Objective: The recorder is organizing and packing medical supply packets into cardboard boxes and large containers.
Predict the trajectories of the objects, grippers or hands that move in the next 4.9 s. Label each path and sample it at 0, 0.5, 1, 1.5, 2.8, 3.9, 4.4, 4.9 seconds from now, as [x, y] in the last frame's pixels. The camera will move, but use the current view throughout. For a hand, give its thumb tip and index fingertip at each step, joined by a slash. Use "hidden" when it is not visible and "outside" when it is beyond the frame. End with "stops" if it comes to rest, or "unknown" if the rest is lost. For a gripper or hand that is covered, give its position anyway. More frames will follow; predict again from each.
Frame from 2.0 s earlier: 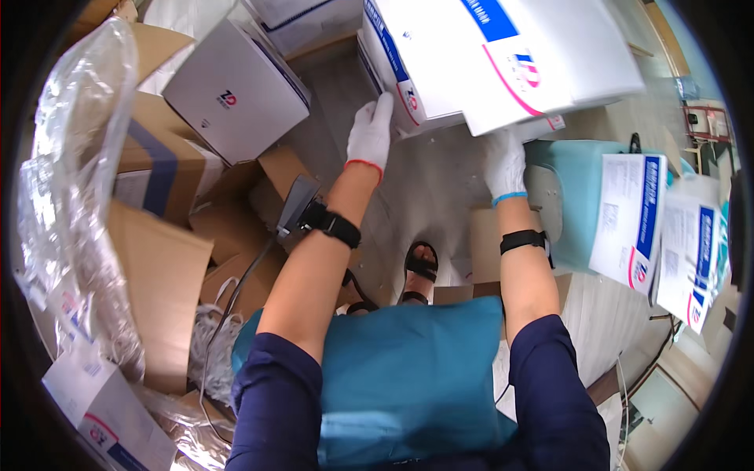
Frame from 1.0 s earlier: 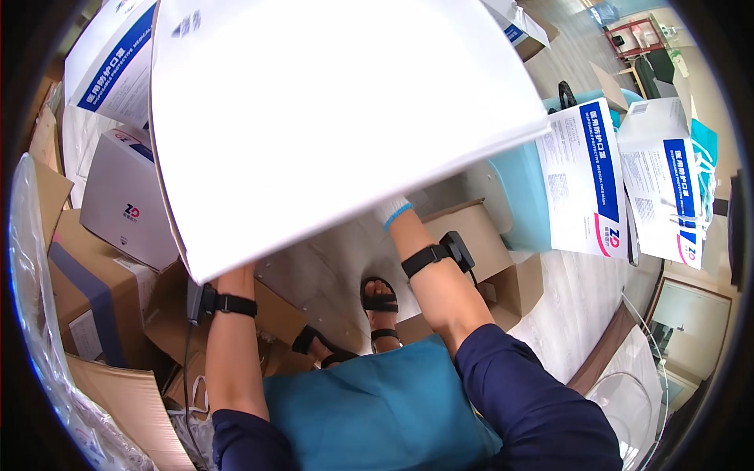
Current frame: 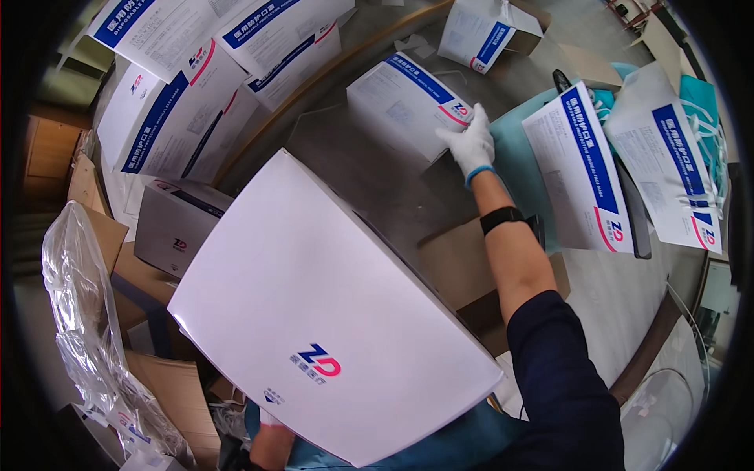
white ZD mask box: [330, 312] [333, 328] [338, 314] [339, 315] [312, 271] [460, 209] [437, 196] [437, 195]
white ZD mask box: [409, 108] [400, 108] [352, 150] [348, 152] hidden hidden hidden hidden
left hand: [274, 341]/[288, 328] [273, 364]/[286, 352] [276, 364]/[287, 351] [269, 374]/[281, 363] [250, 326]/[252, 285] [476, 280]/[417, 239] [375, 465]/[358, 448] outside
right hand: [440, 133]/[480, 107] [437, 136]/[468, 97] [382, 217]/[385, 204] [389, 160]/[401, 147] [425, 298]/[407, 250] [527, 229]/[520, 177] [459, 216]/[478, 166] outside/[125, 451]

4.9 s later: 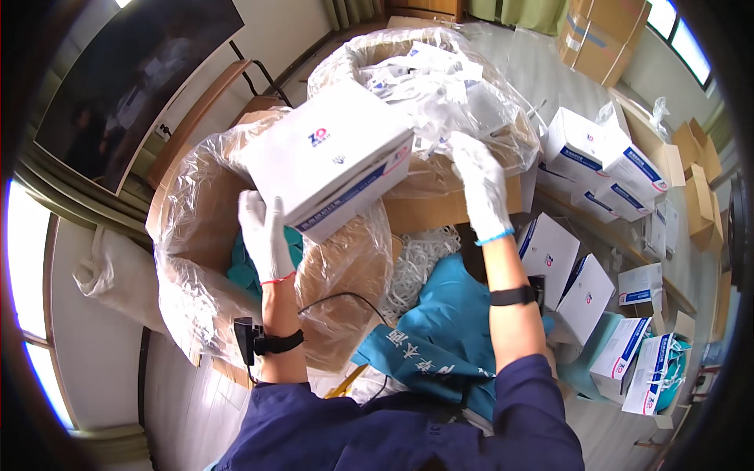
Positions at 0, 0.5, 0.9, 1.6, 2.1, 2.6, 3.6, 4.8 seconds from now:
white ZD box with hinged lid: [330, 159] [330, 150] [378, 176] [553, 253] [533, 265] [536, 275] [556, 265] [558, 265]
bunch of white mask packets: hidden hidden hidden [586, 291] [568, 279] [573, 280] [590, 281] [590, 281]
bunch of white mask packets: hidden hidden hidden hidden [540, 257] [556, 254] [563, 257] [563, 257]
left hand: [276, 199]/[250, 191] [296, 203]/[280, 182] [326, 195]/[318, 174] [552, 235]/[556, 195] [560, 190]/[543, 191] [567, 234]/[566, 230] [545, 244]/[535, 224] [529, 239]/[523, 239]
right hand: [459, 153]/[458, 136] [392, 165]/[407, 147] [446, 242]/[455, 212] [554, 319]/[566, 314] [607, 278]/[620, 277] [578, 246]/[576, 244] [585, 295]/[596, 297] [586, 298]/[585, 301]

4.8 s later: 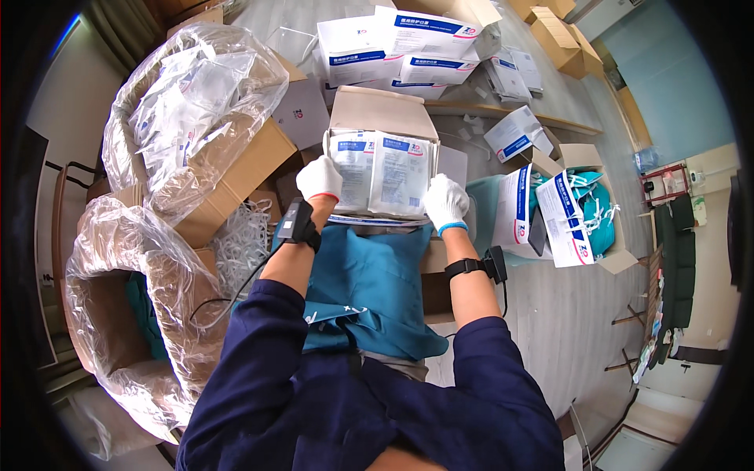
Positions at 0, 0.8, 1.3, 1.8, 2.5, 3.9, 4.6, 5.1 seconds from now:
bunch of white mask packets: [401, 175] [416, 166] [440, 168] [354, 297] [309, 267] [347, 303] [364, 313] [378, 329]
left hand: [331, 166]/[328, 169] [408, 167]/[391, 169] [417, 180]/[411, 176] [353, 291]/[347, 274] [313, 242]/[313, 208] [331, 305]/[358, 297] [352, 312]/[372, 309] [377, 309]/[370, 306]
right hand: [433, 184]/[436, 188] [410, 184]/[429, 185] [455, 196]/[478, 176] [383, 279]/[391, 259] [337, 314]/[349, 279] [452, 433]/[448, 421] [382, 324]/[386, 314] [385, 296]/[387, 300]

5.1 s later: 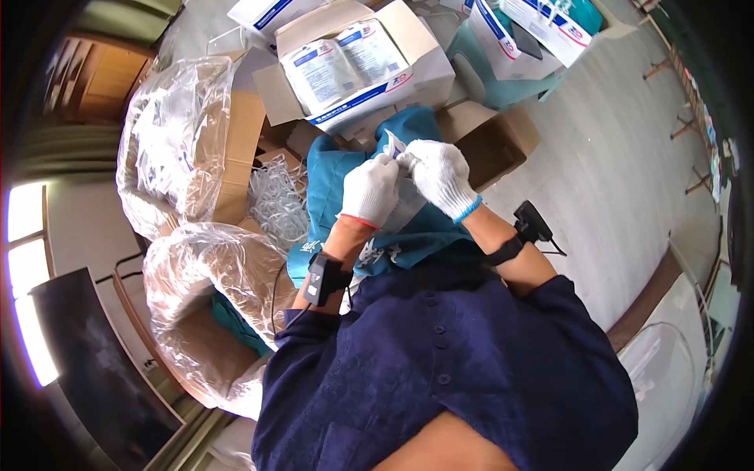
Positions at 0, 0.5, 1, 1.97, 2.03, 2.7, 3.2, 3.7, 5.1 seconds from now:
bunch of white mask packets: [398, 183] [388, 198] [396, 205] [419, 223] [416, 211] [411, 229] [427, 238] [421, 239] [494, 149]
left hand: [403, 176]/[396, 176] [393, 209]/[399, 205] [395, 203]/[389, 201] [401, 211]/[397, 213] [416, 230]/[410, 232] [402, 215]/[396, 210] [414, 225]/[408, 224] [415, 249]/[406, 237] [447, 165]/[448, 165]
right hand: [399, 156]/[407, 161] [424, 158]/[425, 160] [406, 168]/[406, 153] [403, 159]/[413, 162] [417, 156]/[427, 156] [405, 188]/[404, 184] [403, 181]/[413, 184] [418, 164]/[428, 166] [507, 152]/[505, 167]

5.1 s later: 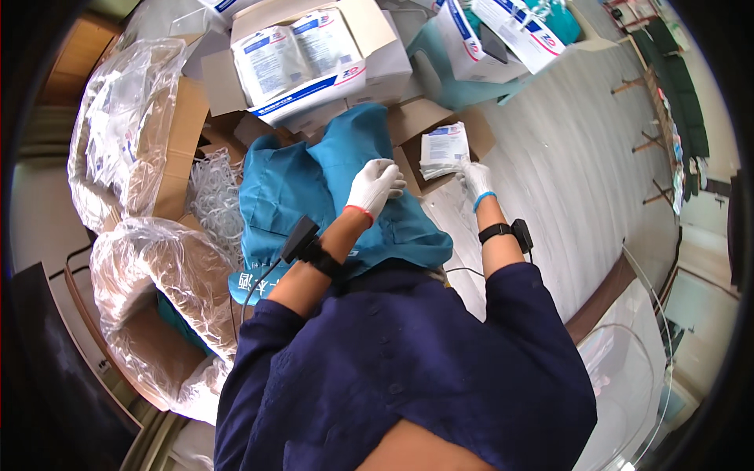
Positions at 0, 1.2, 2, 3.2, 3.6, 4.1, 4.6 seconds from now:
bunch of white mask packets: [445, 150] [466, 151] [362, 147] [102, 158] stops
bunch of white mask packets: [271, 65] [271, 65] [271, 65] [271, 65] [287, 54] [281, 36] [314, 172]
left hand: [393, 164]/[395, 164] [392, 165]/[400, 165] [376, 151]/[381, 138] [176, 89]/[171, 83] [290, 71]/[261, 76] [286, 52]/[271, 55] [304, 170]/[306, 129]
right hand: [459, 153]/[457, 168] [487, 152]/[480, 165] [394, 129]/[385, 115] [338, 70]/[338, 60] [293, 53]/[306, 50] [297, 53]/[301, 44] [354, 129]/[355, 94]

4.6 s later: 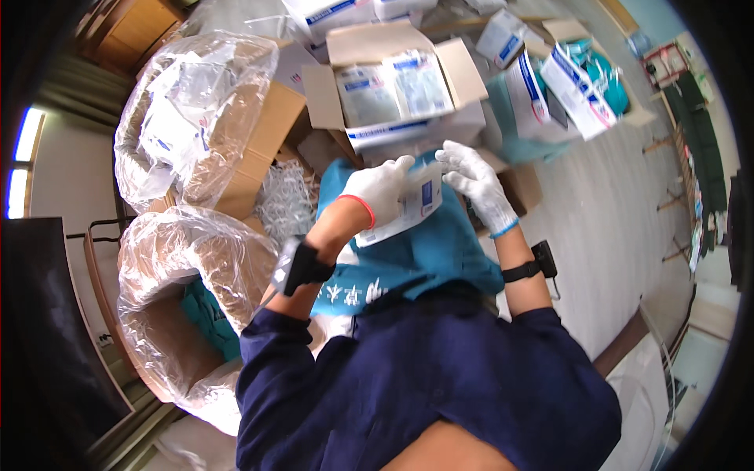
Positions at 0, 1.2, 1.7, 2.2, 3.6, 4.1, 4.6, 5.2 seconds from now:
bunch of white mask packets: [406, 204] [394, 214] [422, 234] [432, 242] [430, 261] stops
left hand: [401, 200]/[407, 163] [414, 205]/[417, 202] [422, 235]/[419, 234] [431, 238]/[424, 228] [423, 257]/[415, 257] [420, 259]/[411, 257] [417, 252]/[410, 251] [425, 248]/[423, 237]
right hand: [453, 174]/[453, 142] [416, 173]/[426, 181] [454, 200]/[455, 192] [452, 212]/[454, 207] [442, 229]/[443, 217] [427, 240]/[430, 220] [432, 233]/[438, 224] [439, 238]/[439, 231]

